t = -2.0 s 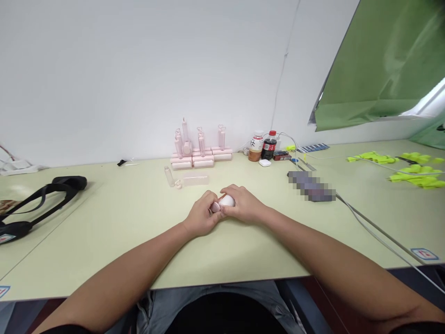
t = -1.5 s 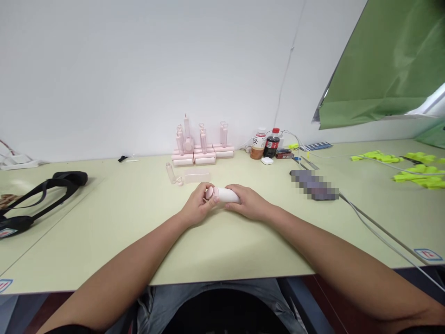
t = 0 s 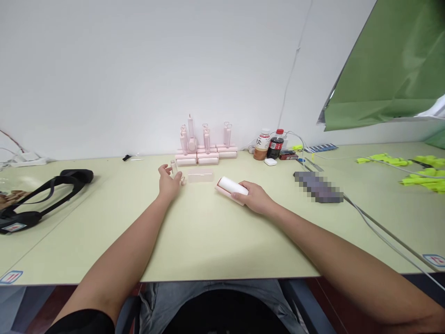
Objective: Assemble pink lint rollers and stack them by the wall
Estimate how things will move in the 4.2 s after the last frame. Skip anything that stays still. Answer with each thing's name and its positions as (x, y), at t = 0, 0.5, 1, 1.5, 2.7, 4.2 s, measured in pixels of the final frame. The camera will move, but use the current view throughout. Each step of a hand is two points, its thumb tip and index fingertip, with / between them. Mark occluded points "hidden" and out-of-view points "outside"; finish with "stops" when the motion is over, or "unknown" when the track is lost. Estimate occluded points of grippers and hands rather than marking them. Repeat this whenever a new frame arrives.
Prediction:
white adhesive roll: (233, 186) (238, 180) (250, 177) (246, 182) (240, 193) hidden
pink roller frame: (228, 194) (232, 188) (241, 180) (237, 186) (231, 197) hidden
clear roller handle: (174, 169) (173, 169) (213, 182) (219, 192) (214, 199) (235, 203)
pink heart-loop cap: (184, 180) (184, 180) (184, 180) (184, 180) (184, 180) (223, 200)
left hand: (193, 173)/(182, 164) (192, 172)/(188, 168) (221, 186)/(227, 177) (229, 195)/(234, 188) (232, 201)/(236, 196) (240, 200)/(237, 196)
right hand: (245, 193)/(248, 191) (248, 186)/(252, 189) (258, 187)/(251, 181) (252, 193)/(248, 183) (250, 200)/(240, 192) (251, 207)/(252, 209)

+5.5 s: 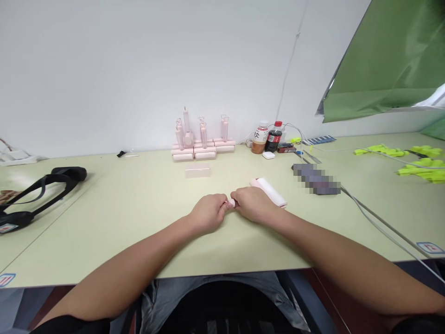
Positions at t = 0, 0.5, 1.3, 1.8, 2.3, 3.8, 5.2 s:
white adhesive roll: (271, 192) (272, 194) (270, 190) (270, 189) (269, 190) (216, 176) hidden
pink roller frame: (261, 188) (260, 188) (260, 183) (260, 182) (260, 183) (225, 176) (237, 155)
clear roller handle: hidden hidden hidden hidden hidden (244, 174) (241, 141)
pink heart-loop cap: (231, 202) (232, 201) (229, 195) (229, 194) (229, 193) (269, 171) (243, 129)
translucent roller cover: (198, 172) (198, 172) (198, 172) (198, 172) (198, 172) (206, 176) (237, 160)
left hand: (243, 202)/(237, 211) (241, 203)/(237, 206) (242, 191)/(237, 206) (243, 190)/(236, 205) (239, 189)/(234, 203) (220, 175)/(220, 172) (234, 190)/(234, 196)
right hand: (247, 203)/(250, 206) (245, 202)/(251, 206) (247, 194)/(248, 199) (245, 192)/(248, 199) (245, 193)/(248, 199) (262, 167)/(258, 169) (249, 141)/(252, 144)

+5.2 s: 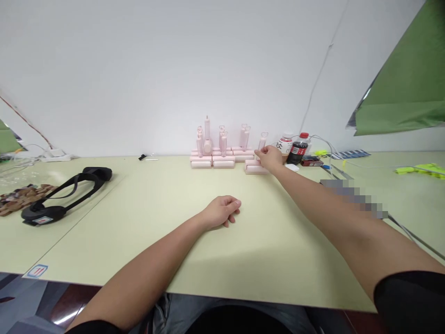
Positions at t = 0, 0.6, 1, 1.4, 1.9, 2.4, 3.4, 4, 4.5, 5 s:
pink roller frame: (255, 164) (246, 160) stops
clear roller handle: (261, 150) (251, 149) (250, 148) stops
pink heart-loop cap: (264, 138) (253, 138) hidden hidden hidden (251, 135) stops
translucent roller cover: (255, 170) (247, 166) stops
pink roller frame: (208, 144) (208, 144) (208, 144) (208, 144) (208, 124) (223, 183) (248, 183) (237, 208) (234, 211) (231, 210)
clear roller handle: (207, 131) (207, 131) (207, 131) (208, 133) (213, 109) (241, 174) (266, 184) (258, 228) (236, 233) (231, 233)
pink heart-loop cap: (207, 120) (207, 120) (207, 120) (208, 121) (218, 92) (264, 166) (289, 187) (283, 253) (242, 262) (233, 261)
translucent roller cover: (208, 148) (208, 148) (208, 148) (208, 148) (206, 132) (212, 186) (211, 177) stops
white adhesive roll: hidden hidden hidden hidden hidden (216, 186) (239, 181) (229, 195) (231, 199) (229, 196)
left hand: (255, 201)/(253, 208) (257, 206)/(256, 212) (258, 209)/(256, 213) (259, 211)/(257, 215) (257, 207)/(256, 212) (234, 176)/(237, 177) (220, 182)/(226, 169) (255, 199)/(251, 195) (249, 203)/(244, 201) (246, 198)/(242, 199)
right hand: (268, 150)/(272, 154) (262, 140)/(267, 138) (230, 120)/(224, 116) (221, 123)/(217, 119) (235, 90)/(230, 88) (272, 166)/(275, 166) (269, 180)/(264, 179) (265, 187)/(261, 186) (252, 201)/(258, 196) (250, 197)/(259, 197)

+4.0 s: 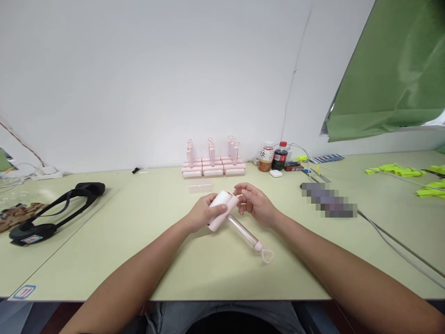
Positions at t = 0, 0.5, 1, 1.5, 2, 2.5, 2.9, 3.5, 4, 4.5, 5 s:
clear roller handle: (243, 231) (225, 238) (220, 238) (225, 242) stops
pink heart-loop cap: (264, 251) (230, 265) (222, 265) (225, 269) stops
white adhesive roll: (219, 202) (222, 207) (220, 204) (220, 201) (220, 201) (221, 200) (219, 200) (219, 191) (221, 184) (188, 174) (187, 183)
left hand: (242, 205)/(240, 202) (239, 209)/(235, 208) (236, 204)/(233, 206) (230, 204)/(225, 191) (229, 201)/(220, 194) (230, 201)/(219, 195) (228, 196)/(214, 193) (224, 187)/(214, 191) (226, 187)/(215, 189) (227, 197)/(220, 201) (216, 200)/(212, 199)
right hand: (251, 193)/(248, 192) (241, 207)/(247, 202) (240, 203)/(248, 203) (244, 202)/(245, 195) (245, 205)/(241, 199) (247, 204)/(243, 199) (248, 205)/(244, 201) (244, 198)/(244, 194) (243, 179)/(248, 182) (204, 166)/(206, 163) (201, 177)/(200, 170)

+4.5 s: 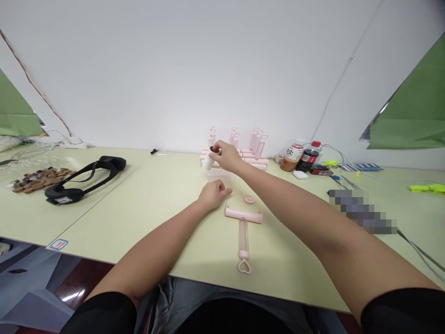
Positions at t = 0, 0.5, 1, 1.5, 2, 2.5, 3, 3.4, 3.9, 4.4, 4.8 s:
pink roller frame: (243, 215) (243, 215) (243, 215) (243, 215) (243, 215) (243, 215) (243, 215) (243, 215) (246, 212) (250, 200) (247, 207)
clear roller handle: (243, 236) (243, 236) (243, 236) (243, 236) (243, 236) (243, 236) (243, 236) (243, 236) (247, 233) (243, 199) (239, 205)
translucent roller cover: (220, 178) (220, 178) (220, 178) (220, 178) (231, 176) stops
white adhesive roll: (209, 160) (204, 169) (214, 167) stops
round pink end cap: (249, 199) (249, 199) (249, 199) (246, 195) (233, 185) stops
left hand: (243, 189)/(236, 192) (230, 190)/(226, 188) (235, 192)/(233, 186) (234, 192)/(238, 191) (234, 193)/(240, 191) (241, 194)/(247, 192) (239, 194)/(246, 190) (236, 192)/(243, 185) (235, 186)/(236, 188) (253, 208)/(254, 206) (248, 213)/(257, 213)
right hand: (224, 154)/(226, 151) (218, 165)/(217, 158) (223, 166)/(221, 160) (259, 197)/(254, 196) (252, 184)/(243, 179) (254, 183)/(249, 174) (254, 186)/(246, 184) (253, 188)/(244, 185) (254, 213)/(262, 219) (260, 189)/(262, 195) (257, 202)/(245, 199)

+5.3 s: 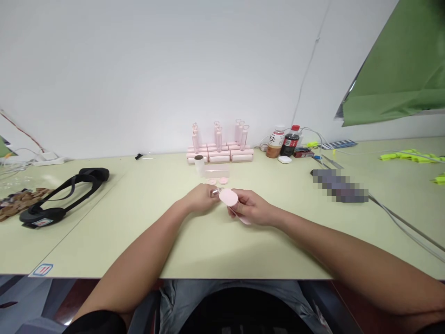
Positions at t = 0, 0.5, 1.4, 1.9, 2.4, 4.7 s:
pink roller frame: (233, 203) (226, 194) (219, 183) (220, 184) (220, 181) (215, 181)
clear roller handle: (216, 193) (212, 185) (206, 184) (206, 185) (208, 183) (219, 166)
left hand: (230, 199)/(227, 203) (231, 196)/(225, 195) (221, 188)/(216, 189) (219, 190)/(215, 191) (218, 187)/(217, 188) (210, 181)/(208, 180)
right hand: (241, 203)/(241, 207) (238, 183)/(240, 187) (220, 231)/(218, 201) (215, 220)/(214, 195) (212, 209)/(215, 188) (227, 167)/(229, 169)

